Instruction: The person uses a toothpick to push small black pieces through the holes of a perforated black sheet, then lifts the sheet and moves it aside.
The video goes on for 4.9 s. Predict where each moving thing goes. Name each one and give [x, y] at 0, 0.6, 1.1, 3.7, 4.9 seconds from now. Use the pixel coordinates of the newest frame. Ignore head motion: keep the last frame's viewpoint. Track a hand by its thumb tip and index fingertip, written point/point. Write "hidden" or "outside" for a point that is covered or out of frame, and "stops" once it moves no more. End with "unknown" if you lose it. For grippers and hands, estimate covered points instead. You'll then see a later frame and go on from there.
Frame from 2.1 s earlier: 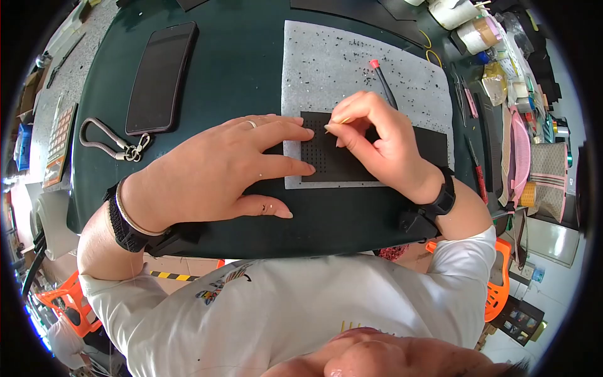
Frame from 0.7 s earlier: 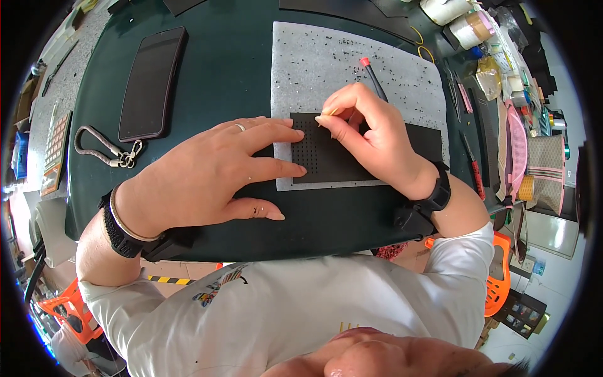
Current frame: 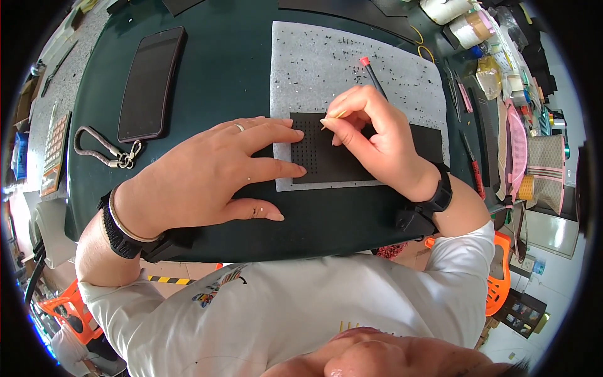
wooden toothpick: [332, 120] [330, 121] [328, 130] [325, 159] [341, 146]
right hand: [328, 126]/[336, 117] [326, 124]/[333, 117] [324, 134]/[332, 128] [323, 162]/[331, 155] [336, 155]/[343, 144]

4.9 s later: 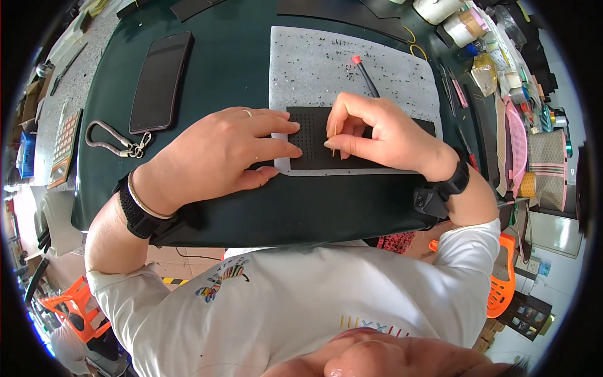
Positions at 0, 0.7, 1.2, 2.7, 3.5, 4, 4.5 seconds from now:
wooden toothpick: [334, 139] [323, 152] [323, 152] [322, 156] [325, 141] [326, 133] [324, 125]
left hand: [262, 173]/[290, 151] [287, 162]/[295, 149] [286, 169]/[293, 147] [288, 169]/[294, 144] [289, 165]/[294, 144] stops
right hand: [331, 147]/[337, 137] [323, 157]/[329, 146] [323, 158]/[327, 148] [324, 158]/[326, 147] [326, 149]/[330, 140] [325, 139]/[329, 129] [326, 129]/[329, 121]

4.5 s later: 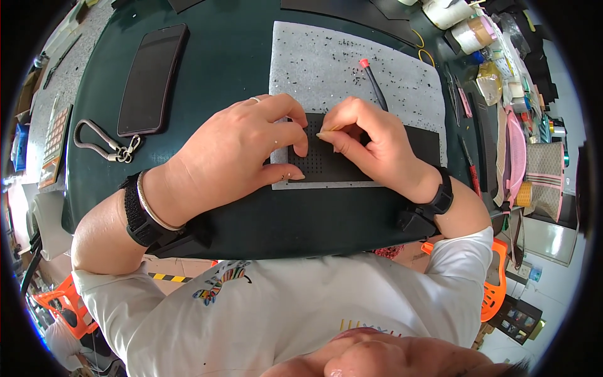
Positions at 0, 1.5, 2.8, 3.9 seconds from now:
wooden toothpick: [326, 132] [324, 120] [329, 120] [330, 129]
right hand: [328, 135]/[332, 128] [325, 122]/[328, 115] [327, 126]/[333, 118] [327, 134]/[332, 129]

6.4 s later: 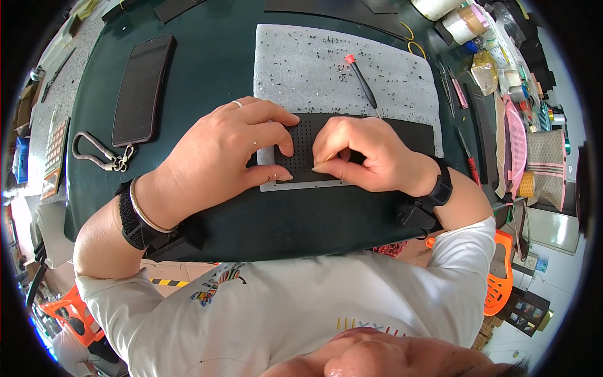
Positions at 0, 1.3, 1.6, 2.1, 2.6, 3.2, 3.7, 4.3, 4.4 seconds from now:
wooden toothpick: [320, 165] [324, 161] [325, 156] [322, 151] [323, 138] [327, 124] [324, 125] [326, 111] [323, 112]
right hand: [318, 169]/[324, 161] [322, 170]/[327, 163] [322, 164]/[326, 156] [322, 154]/[328, 147] [321, 144]/[324, 136] [324, 130]/[329, 124] [321, 131]/[326, 123] [321, 119]/[325, 114] [320, 118]/[324, 113]

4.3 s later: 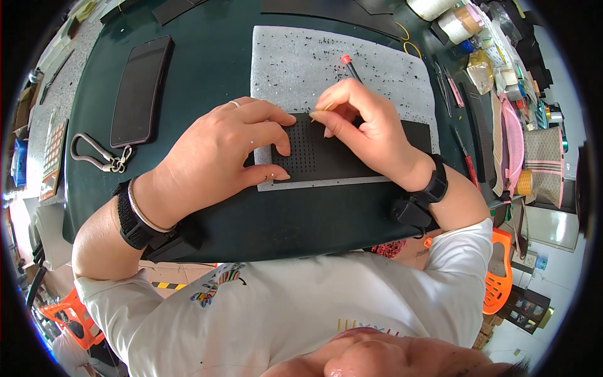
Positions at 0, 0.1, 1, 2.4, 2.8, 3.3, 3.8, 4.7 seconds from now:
wooden toothpick: [321, 111] [318, 112] [319, 119] [321, 128] [324, 134] [320, 148] [320, 157] [332, 130]
right hand: [317, 119]/[321, 115] [316, 119]/[320, 113] [320, 122]/[328, 115] [318, 134]/[325, 127] [318, 141]/[326, 133] [319, 150]/[327, 142] [321, 161]/[328, 151] [324, 137]/[332, 128]

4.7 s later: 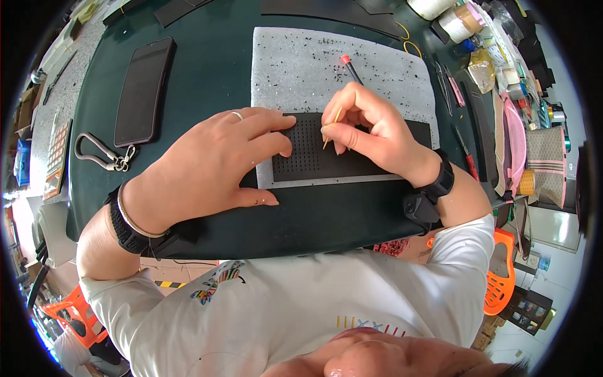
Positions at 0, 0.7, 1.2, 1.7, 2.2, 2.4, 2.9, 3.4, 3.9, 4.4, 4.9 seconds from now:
wooden toothpick: [332, 129] [329, 120] [324, 144] [313, 168] [312, 169] [311, 170] [312, 175] [310, 171] [310, 171] [313, 155] [312, 149]
perforated black sheet: [351, 147] [351, 146] [352, 153] [343, 155] [340, 154] stops
left hand: [264, 192]/[279, 153] [254, 174]/[291, 154] [247, 187]/[279, 166] [276, 175]/[281, 156] [275, 175]/[278, 156] unknown
right hand: [325, 136]/[332, 127] [326, 126]/[330, 120] [320, 150]/[323, 141] [315, 170]/[319, 158] [311, 174]/[315, 164] [312, 172]/[316, 162] [313, 178]/[319, 167] [313, 172]/[317, 164] [309, 172]/[314, 164] [314, 161]/[321, 152] [314, 156]/[318, 147]

